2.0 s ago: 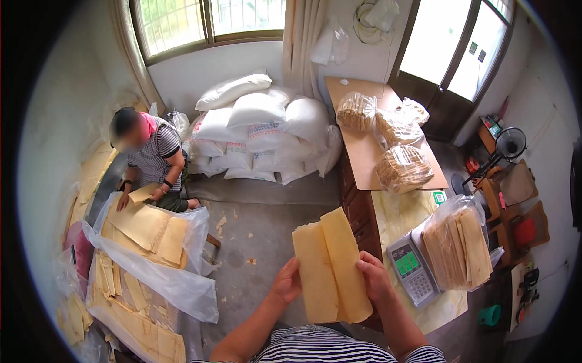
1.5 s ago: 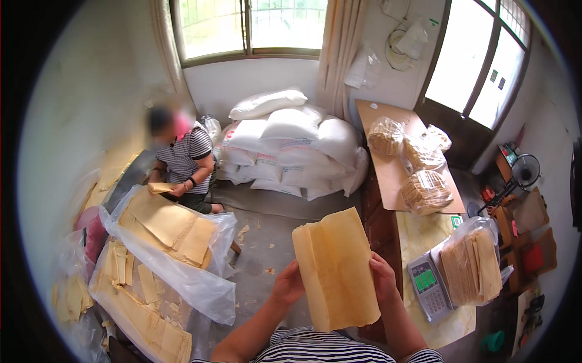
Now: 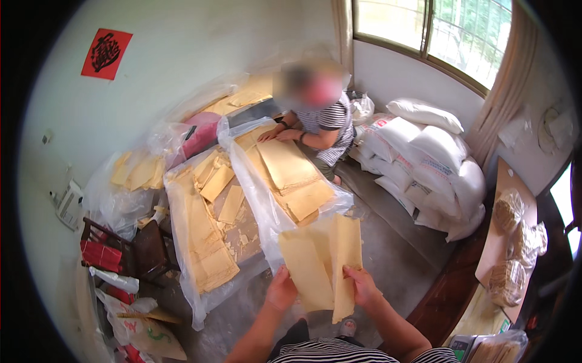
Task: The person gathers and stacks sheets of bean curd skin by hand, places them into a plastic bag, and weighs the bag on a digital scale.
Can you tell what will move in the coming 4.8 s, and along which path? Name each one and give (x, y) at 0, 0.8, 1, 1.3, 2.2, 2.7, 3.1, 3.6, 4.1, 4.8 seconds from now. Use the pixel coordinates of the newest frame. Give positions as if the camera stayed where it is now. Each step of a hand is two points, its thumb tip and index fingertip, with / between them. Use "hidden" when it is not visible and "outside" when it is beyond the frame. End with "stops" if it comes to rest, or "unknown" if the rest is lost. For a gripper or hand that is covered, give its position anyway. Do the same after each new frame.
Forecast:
folded bean curd skin sheet: (321, 265) (249, 254) (231, 255) (228, 252) (197, 233) (254, 236) (338, 270) (446, 347) outside outside
left hand: (283, 268)/(294, 259) (228, 252)/(235, 245) (221, 250)/(226, 242) (209, 240)/(220, 238) (187, 235)/(187, 231) (250, 230)/(250, 220) (333, 270)/(339, 262) (462, 331)/(471, 313) outside outside/(487, 359)
right hand: (346, 267)/(338, 263) (271, 240)/(277, 235) (258, 228)/(252, 236) (236, 230)/(232, 231) (222, 210)/(224, 202) (262, 236)/(258, 237) (345, 270)/(344, 260) (446, 349)/(451, 339) unknown

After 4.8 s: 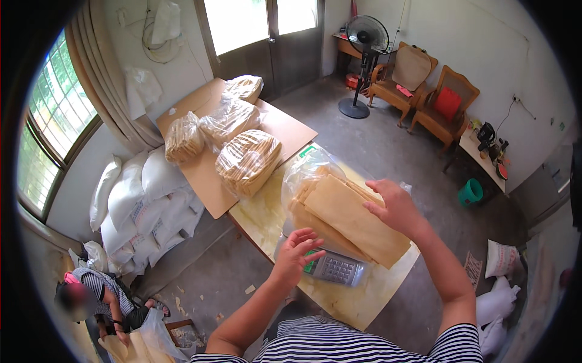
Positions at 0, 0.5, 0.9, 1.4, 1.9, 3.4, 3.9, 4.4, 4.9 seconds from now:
folded bean curd skin sheet: (356, 221) (358, 219) (357, 222) (356, 225) (369, 216) (352, 205) (347, 211) hidden hidden
clear plastic bag of bean curd skin sheets: (335, 213) (335, 213) (335, 213) (335, 213) (335, 213) (351, 216) (348, 215) (349, 216) (386, 287)
left hand: (312, 241)/(312, 230) (330, 247)/(324, 235) (339, 239)/(330, 229) (349, 243)/(333, 224) (344, 241)/(336, 234) (281, 134)/(293, 127) (291, 127)/(307, 123) (283, 143)/(300, 137) (300, 283)/(322, 263)
right hand: (368, 203)/(372, 184) (359, 213)/(365, 188) (354, 214)/(357, 192) (357, 217)/(361, 194) (375, 198)/(375, 191) (364, 195)/(355, 183) (350, 204)/(345, 184) (425, 253)/(435, 244) (465, 264)/(470, 264)

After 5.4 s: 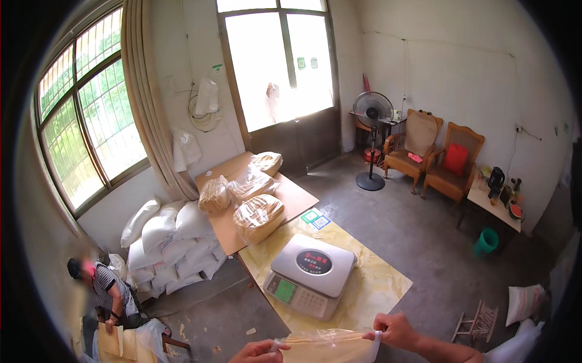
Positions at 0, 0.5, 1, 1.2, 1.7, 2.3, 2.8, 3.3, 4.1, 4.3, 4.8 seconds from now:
clear plastic bag of bean curd skin sheets: (329, 348) (324, 339) (321, 331) (322, 328) (326, 324) (327, 322) (330, 319) (322, 329) (324, 336) (325, 337) (326, 332)
left hand: (278, 353)/(290, 346) (324, 352)/(323, 349) (323, 345)/(324, 336) (324, 344)/(314, 332) (325, 343)/(319, 339) (322, 335)/(317, 329) (317, 340)/(313, 337) (319, 349)/(313, 349) (317, 360)/(315, 359) (317, 361)/(314, 360) (340, 337)/(339, 336)
right hand: (365, 337)/(377, 330) (333, 347)/(334, 344) (329, 343)/(329, 339) (335, 338)/(335, 337) (336, 330)/(332, 333) (333, 336)/(329, 337) (334, 342)/(332, 338) (339, 321)/(340, 317) (331, 307)/(328, 314) (331, 316)/(329, 319) (337, 340)/(330, 338)

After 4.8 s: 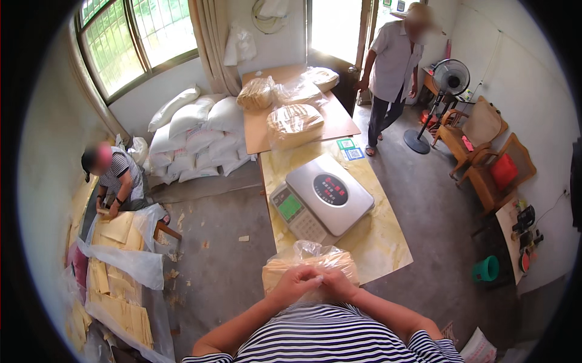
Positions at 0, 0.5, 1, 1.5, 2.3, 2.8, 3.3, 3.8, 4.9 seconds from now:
right hand: (315, 284)/(310, 279) (326, 272)/(319, 269) (326, 268)/(322, 269) (338, 262)/(337, 252) (314, 275)/(309, 269) (329, 286)/(328, 285) (325, 289)/(323, 286) (325, 271)/(320, 272) (319, 280)/(319, 275)

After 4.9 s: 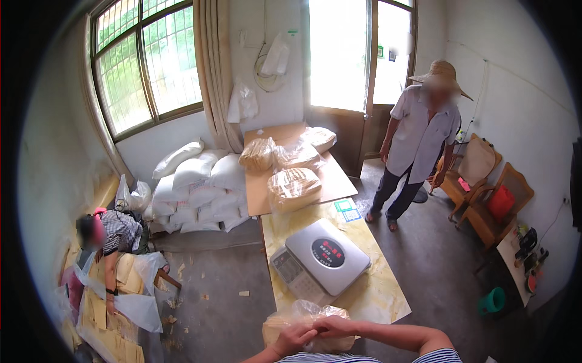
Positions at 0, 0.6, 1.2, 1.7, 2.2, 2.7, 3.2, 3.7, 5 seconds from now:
clear plastic bag of bean curd skin sheets: (307, 329) (316, 317) (315, 315) (316, 317) (308, 329) stops
left hand: (310, 336)/(316, 332) (312, 336)/(312, 335) (307, 338)/(308, 336) (305, 340)/(309, 336) (298, 354)/(291, 353) (290, 357)/(285, 348) (288, 357)/(265, 337) (290, 357)/(276, 339) (282, 357)/(278, 350)
right hand: (317, 335)/(318, 331) (317, 334)/(314, 331) (314, 338)/(311, 333) (312, 339)/(311, 333) (318, 335)/(317, 331) (321, 340)/(319, 336) (303, 354)/(289, 347) (304, 350)/(297, 345) (315, 340)/(316, 318)

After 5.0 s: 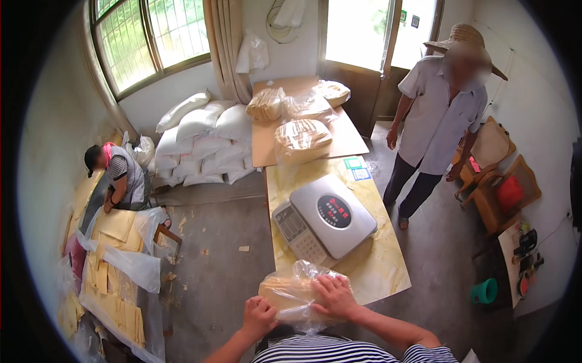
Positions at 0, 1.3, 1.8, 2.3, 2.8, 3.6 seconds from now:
clear plastic bag of bean curd skin sheets: (305, 294) (299, 291) (296, 278) (299, 291) stops
left hand: (277, 322)/(273, 314) (260, 297)/(273, 293) (268, 257)/(276, 252) (273, 277)/(275, 270) (285, 299)/(289, 291) (276, 289)/(279, 282)
right hand: (313, 306)/(315, 282) (315, 289)/(306, 287) (301, 272)/(294, 264) (299, 272)/(300, 256) (321, 288)/(308, 289) (298, 272)/(298, 257)

